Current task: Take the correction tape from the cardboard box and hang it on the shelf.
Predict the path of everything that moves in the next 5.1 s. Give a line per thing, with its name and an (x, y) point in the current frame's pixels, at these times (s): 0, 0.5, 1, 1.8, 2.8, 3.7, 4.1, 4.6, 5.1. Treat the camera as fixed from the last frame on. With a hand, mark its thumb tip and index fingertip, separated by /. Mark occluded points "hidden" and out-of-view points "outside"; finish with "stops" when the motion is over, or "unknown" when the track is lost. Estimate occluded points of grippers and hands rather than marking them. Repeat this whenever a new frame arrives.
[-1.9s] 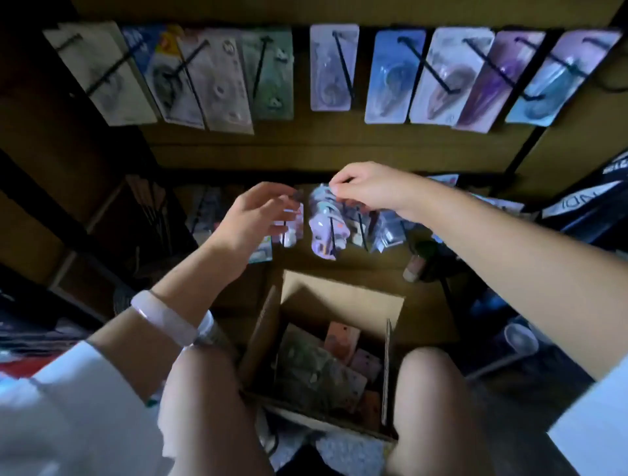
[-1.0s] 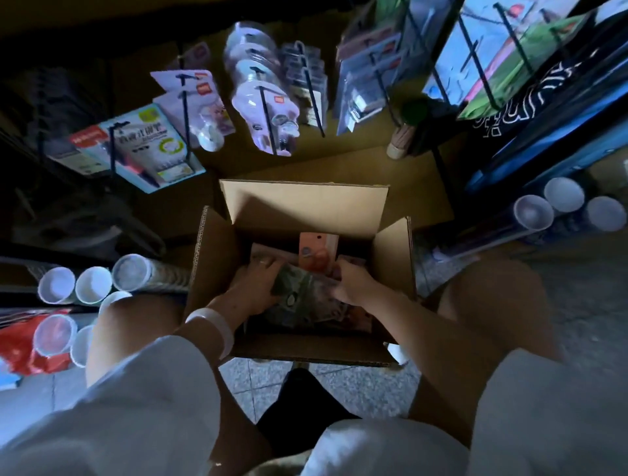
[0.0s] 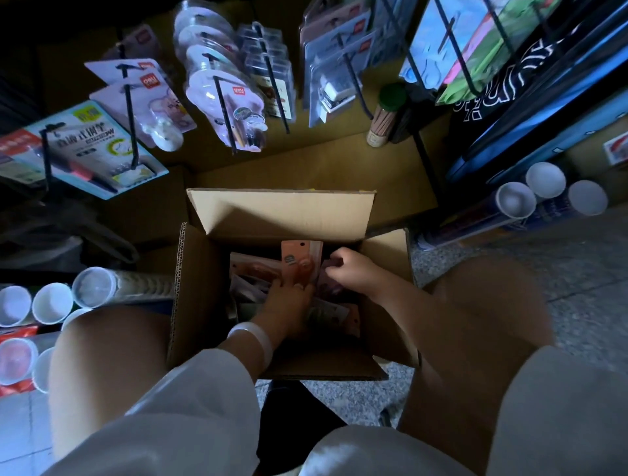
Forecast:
cream cartoon correction tape pack: hidden hidden hidden (300, 310) (293, 248) (225, 204) (82, 319) hidden hidden
pale lavender correction tape pack: hidden hidden hidden hidden hidden (15, 320) outside hidden hidden
pink correction tape pack: hidden hidden hidden hidden (272, 350) (178, 445) outside hidden outside
green correction tape pack: (276, 308) (286, 309) (296, 309) hidden hidden hidden hidden hidden hidden
left hand: (307, 318)/(309, 282) (313, 304)/(319, 289) (279, 296)/(284, 285) (272, 297)/(281, 278) (270, 280)/(283, 250) (0, 263)/(17, 269) unknown
right hand: (324, 266)/(328, 256) (330, 260)/(333, 249) (306, 300)/(304, 282) (315, 288)/(311, 291) (314, 170)/(306, 172) unknown

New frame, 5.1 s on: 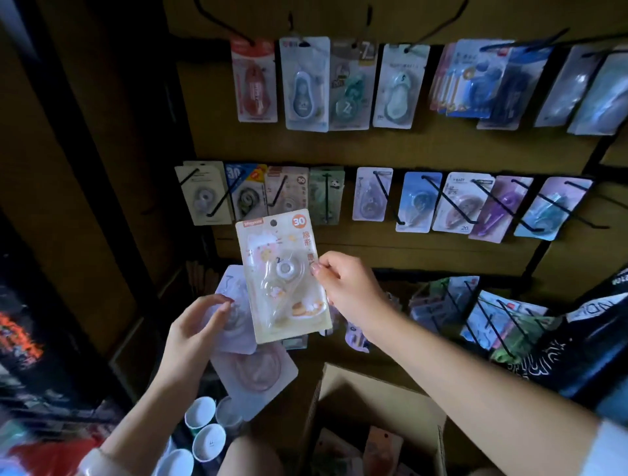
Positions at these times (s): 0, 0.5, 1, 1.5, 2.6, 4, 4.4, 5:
cream cartoon correction tape pack: (283, 275) (277, 241) (282, 216) (287, 212) stops
pale lavender correction tape pack: (234, 310) (218, 297) (213, 301) (225, 285) (383, 261) (376, 202) stops
pink correction tape pack: (255, 371) (249, 347) (241, 352) (251, 340) (328, 318) (321, 290) (329, 294) (380, 293)
left hand: (233, 302)/(237, 304) (213, 302)/(214, 291) (211, 305)/(211, 295) (216, 299)/(224, 281) (324, 283)/(336, 256) (308, 271)/(326, 245) (316, 280)/(337, 252) (340, 258)/(346, 233)
right hand: (313, 264)/(317, 282) (305, 234)/(312, 247) (300, 214)/(298, 222) (289, 240)/(294, 243) (420, 256)/(415, 264) (395, 200)/(390, 211) (373, 254)/(365, 261) (414, 280)/(422, 297)

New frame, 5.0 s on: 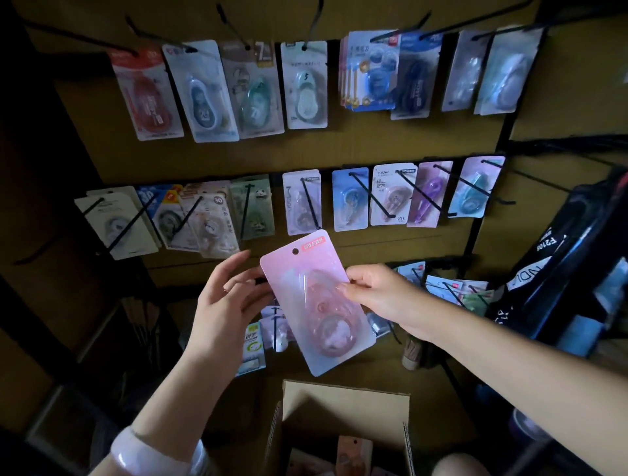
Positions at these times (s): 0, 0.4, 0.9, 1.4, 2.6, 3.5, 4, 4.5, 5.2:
pink correction tape pack: (318, 301) (411, 259) (564, 238) (581, 241) (480, 196) stops
orange correction tape pack: (353, 457) (353, 457) (353, 457) (353, 457) (353, 457) (353, 457) (349, 456) (340, 428) (337, 468)
left hand: (252, 278)/(255, 249) (362, 271)/(372, 253) (430, 275)/(438, 246) (443, 291)/(472, 265) (404, 299)/(427, 273) (305, 465)/(305, 438) outside/(317, 462) (334, 458)/(322, 423) (322, 453)/(325, 449)
right hand: (336, 287)/(345, 303) (437, 246)/(436, 257) (594, 223)/(581, 219) (620, 228)/(603, 230) (511, 210)/(509, 210) (375, 459)/(374, 456) (357, 442)/(363, 438) (361, 411)/(353, 413) outside/(353, 463)

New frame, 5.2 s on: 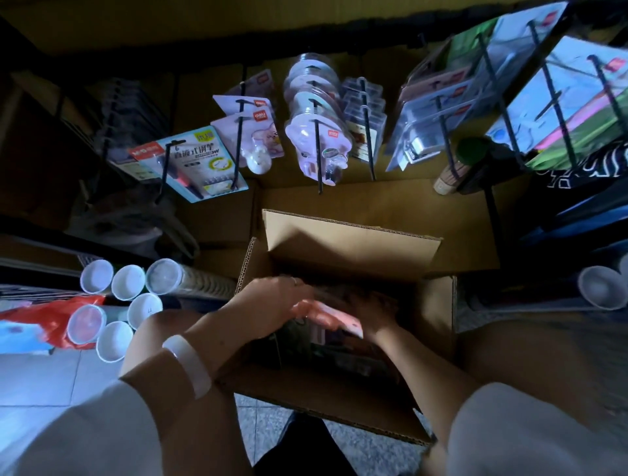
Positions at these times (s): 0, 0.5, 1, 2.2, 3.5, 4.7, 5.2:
green correction tape pack: hidden hidden hidden hidden (347, 260) hidden outside
purple correction tape pack: hidden hidden hidden hidden (309, 321) (34, 221) (58, 205)
orange correction tape pack: (327, 315) (311, 344) (317, 352) (327, 301) (204, 263) outside outside
orange correction tape pack: hidden hidden hidden hidden (245, 355) outside outside
left hand: (308, 304)/(315, 295) (300, 329)/(323, 295) (298, 329)/(319, 299) (312, 332)/(300, 292) (214, 272)/(228, 258) outside outside
right hand: (357, 317)/(351, 293) (336, 325)/(327, 303) (328, 324)/(316, 326) (410, 264)/(391, 251) (410, 213)/(414, 199) outside/(50, 21) outside

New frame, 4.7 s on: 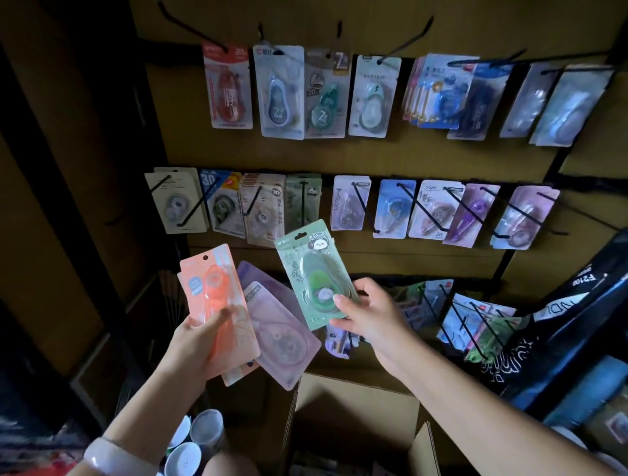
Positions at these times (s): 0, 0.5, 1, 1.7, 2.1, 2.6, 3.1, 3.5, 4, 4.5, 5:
green correction tape pack: (317, 275) (308, 247) (303, 214) stops
purple correction tape pack: (282, 337) (281, 335) (280, 319) (322, 331) (358, 332) (382, 339) (399, 297) (393, 278) (378, 274) (355, 218) (352, 207)
orange correction tape pack: (219, 310) (224, 307) (224, 288) (263, 315) (295, 317) (327, 324) (313, 315) (325, 305) (302, 302) (300, 301) (294, 306)
orange correction tape pack: (238, 371) (241, 366) (240, 344) (290, 369) (328, 369) (326, 291) (347, 342) (359, 341) (335, 338) (330, 332) (324, 347)
white barcode-backed correction tape pack: (263, 280) (269, 283) (269, 269) (288, 283) (317, 280) (357, 276) (345, 301) (355, 294) (337, 296) (333, 302) (324, 304)
left hand: (232, 302)/(228, 302) (238, 300)/(236, 307) (237, 286)/(239, 293) (274, 302)/(273, 303) (307, 313)/(315, 304) (336, 317)/(347, 307) (321, 305)/(326, 307) (335, 296)/(333, 294) (311, 296)/(316, 291) (314, 301)/(310, 298) (302, 306)/(303, 302)
right hand: (332, 295)/(336, 290) (314, 263)/(319, 264) (307, 230)/(318, 235) (322, 333)/(335, 320) (366, 340)/(379, 332) (405, 353)/(388, 332) (423, 304)/(403, 288) (415, 280)/(405, 273) (395, 277)/(390, 277) (359, 221)/(364, 233) (350, 277)/(349, 273)

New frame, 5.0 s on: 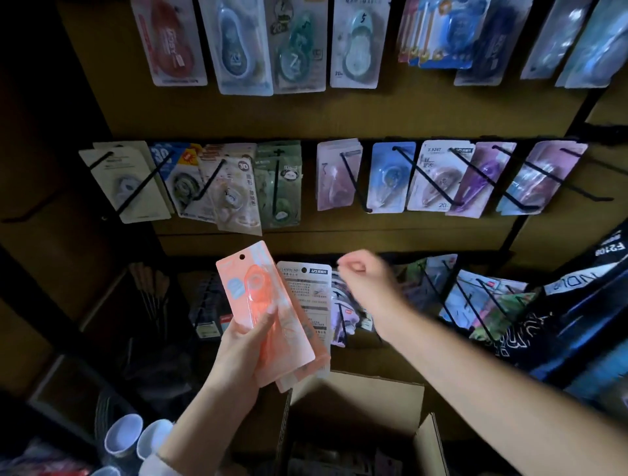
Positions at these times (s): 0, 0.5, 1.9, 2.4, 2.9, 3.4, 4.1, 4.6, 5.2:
orange correction tape pack: (265, 312) (320, 329) outside (550, 210) (507, 193) (568, 187) stops
orange correction tape pack: (308, 355) (364, 391) (508, 317) (504, 310) (458, 292) (526, 348) outside (619, 267) (556, 212)
white barcode-backed correction tape pack: (306, 302) (350, 295) (466, 309) (468, 272) (424, 255) (492, 303) (462, 329) (492, 333) (497, 328)
left hand: (277, 308)/(281, 299) (323, 302)/(325, 299) (491, 299)/(487, 276) (491, 287)/(488, 269) (443, 273)/(444, 257) (519, 319)/(514, 306) (446, 295)/(456, 304) (472, 293)/(483, 298) (476, 285)/(496, 292)
right hand: (338, 266)/(336, 261) (332, 329)/(349, 338) outside (576, 222)/(562, 218) (529, 225)/(528, 214) (527, 264)/(530, 282) outside outside (600, 237)/(586, 229)

